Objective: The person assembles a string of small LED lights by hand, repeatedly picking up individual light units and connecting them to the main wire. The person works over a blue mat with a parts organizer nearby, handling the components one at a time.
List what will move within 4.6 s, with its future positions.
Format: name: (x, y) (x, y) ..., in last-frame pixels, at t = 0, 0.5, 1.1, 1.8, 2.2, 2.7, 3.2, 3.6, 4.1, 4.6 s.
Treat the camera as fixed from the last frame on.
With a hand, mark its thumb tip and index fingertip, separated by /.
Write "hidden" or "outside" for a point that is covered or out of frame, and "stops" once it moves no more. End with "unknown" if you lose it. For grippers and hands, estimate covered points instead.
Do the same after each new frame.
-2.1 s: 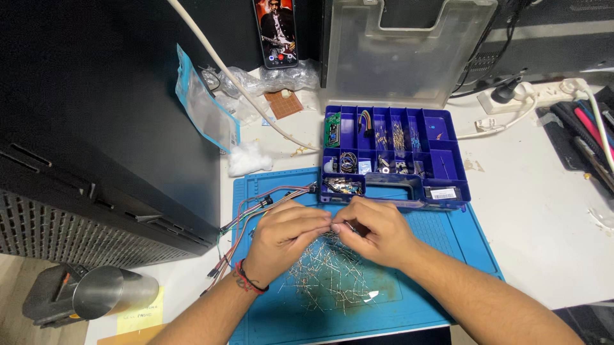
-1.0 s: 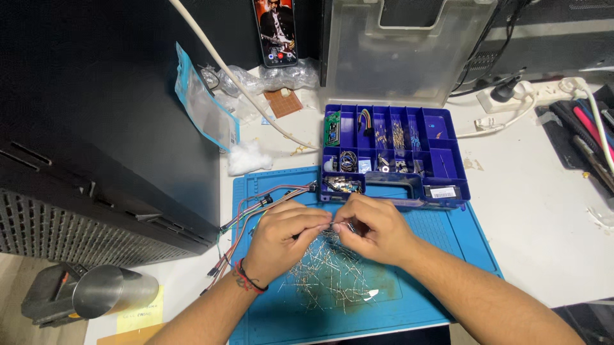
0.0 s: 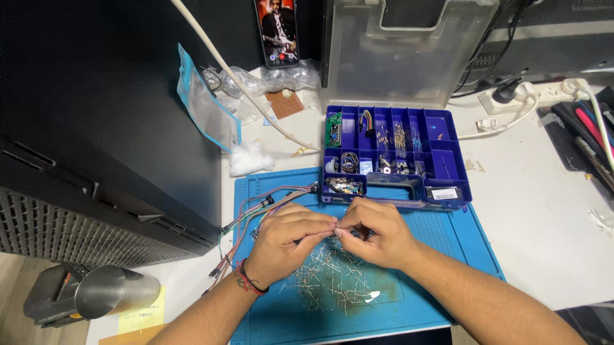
small resistor with wire leads: (336, 227) (334, 220) (332, 219) (328, 222) (329, 221) (329, 219) (327, 217) (327, 218) (343, 206) hidden
left hand: (328, 226)/(336, 225) (326, 222)/(335, 218) (326, 221)/(331, 216) (325, 223)/(324, 223) (324, 222)/(326, 222) (319, 217)/(323, 215) (320, 216)/(322, 211) (319, 215)/(320, 212) (321, 215)/(321, 202) (323, 219)/(323, 207)
right hand: (335, 227)/(340, 230) (336, 219)/(337, 220) (338, 214)/(339, 216) (332, 221)/(334, 221) (335, 217)/(335, 217) (337, 213)/(338, 216) (336, 214)/(334, 214) (335, 214)/(335, 215) (350, 204)/(350, 204) (404, 136)/(406, 127)

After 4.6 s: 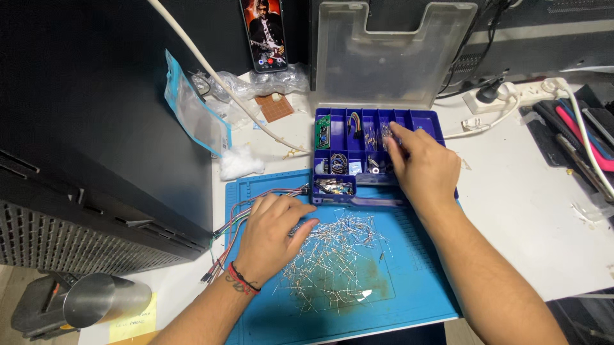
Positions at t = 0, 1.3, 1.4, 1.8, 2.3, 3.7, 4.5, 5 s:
left hand: (314, 220)/(314, 209) (313, 233)/(310, 235) (312, 231)/(309, 234) (310, 225)/(307, 229) (310, 222)/(311, 221) (314, 221)/(320, 216) (314, 223)/(318, 223) (312, 222)/(316, 219)
right hand: (391, 137)/(393, 128) (331, 278)/(337, 248) (331, 278)/(333, 245) (332, 245)/(336, 242) (326, 237)/(335, 233) (325, 218)/(321, 215) (323, 222)/(328, 221) (325, 219)/(325, 219)

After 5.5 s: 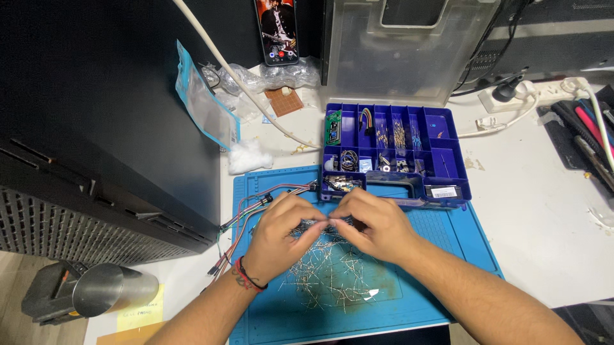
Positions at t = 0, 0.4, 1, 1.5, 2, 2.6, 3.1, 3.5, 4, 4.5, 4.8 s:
small resistor with wire leads: (328, 219) (328, 217) (329, 223) (330, 222) (329, 221) (329, 219) (391, 139) hidden hidden hidden hidden
pile of loose resistors: (329, 263) (329, 263) (329, 263) (329, 263) (329, 263) (329, 263) (329, 263) (329, 263) (332, 244) stops
left hand: (323, 221)/(325, 218) (325, 221)/(328, 217) (326, 223)/(331, 223) (325, 223)/(330, 222) (324, 221)/(328, 218) (322, 220)/(326, 213) (311, 218)/(324, 214) (300, 213)/(317, 230) (283, 221)/(304, 229) (283, 211)/(300, 228) (280, 212)/(297, 226)
right hand: (332, 219)/(333, 221) (341, 215)/(335, 214) (332, 221)/(330, 221) (333, 220)/(331, 221) (333, 221)/(334, 220) (335, 218)/(339, 217) (391, 142)/(401, 143) (364, 169)/(368, 150) (317, 312)/(288, 262) (306, 323)/(312, 315) (306, 289)/(314, 278)

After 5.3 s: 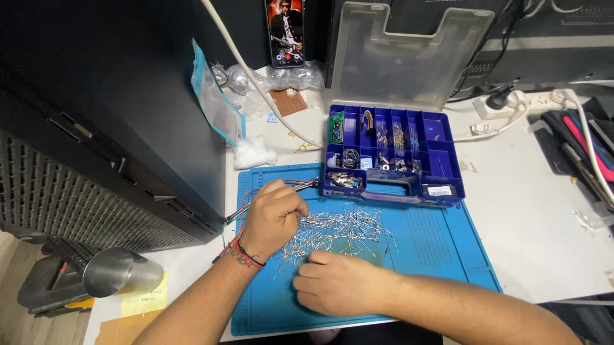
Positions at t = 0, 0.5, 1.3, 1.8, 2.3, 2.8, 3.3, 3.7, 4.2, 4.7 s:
left hand: (283, 206)/(301, 218) (283, 206)/(301, 218) (282, 205)/(301, 216) (282, 204)/(301, 216) (283, 203)/(301, 217) (292, 198)/(302, 218) (292, 203)/(309, 219) stops
right hand: (296, 292)/(315, 296) (299, 296)/(303, 286) (301, 286)/(291, 289) (299, 286)/(305, 279) (297, 279)/(308, 285) (305, 255)/(314, 250) outside outside/(317, 315) (346, 304)/(326, 262) (338, 273)/(329, 266)

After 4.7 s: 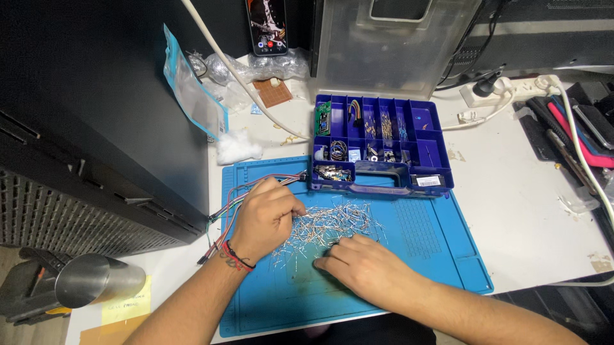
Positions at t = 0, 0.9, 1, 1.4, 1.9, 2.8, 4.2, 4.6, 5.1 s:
small resistor with wire leads: hidden hidden hidden (315, 218) (319, 205) (318, 201) (319, 206) (318, 208) (319, 214)
left hand: (282, 199)/(300, 215) (282, 198)/(300, 215) (282, 199)/(300, 214) (293, 201)/(307, 211) (313, 206)/(315, 203) (311, 201)/(314, 199) (315, 206)/(318, 204) (315, 205)/(317, 204) (317, 211)/(315, 210)
right hand: (329, 268)/(319, 261) (330, 265)/(330, 260) (329, 265)/(330, 253) (317, 228)/(325, 224) (322, 207)/(326, 205) (322, 202)/(323, 200) (322, 204)/(326, 203) (323, 206)/(328, 203) (321, 213)/(324, 214)

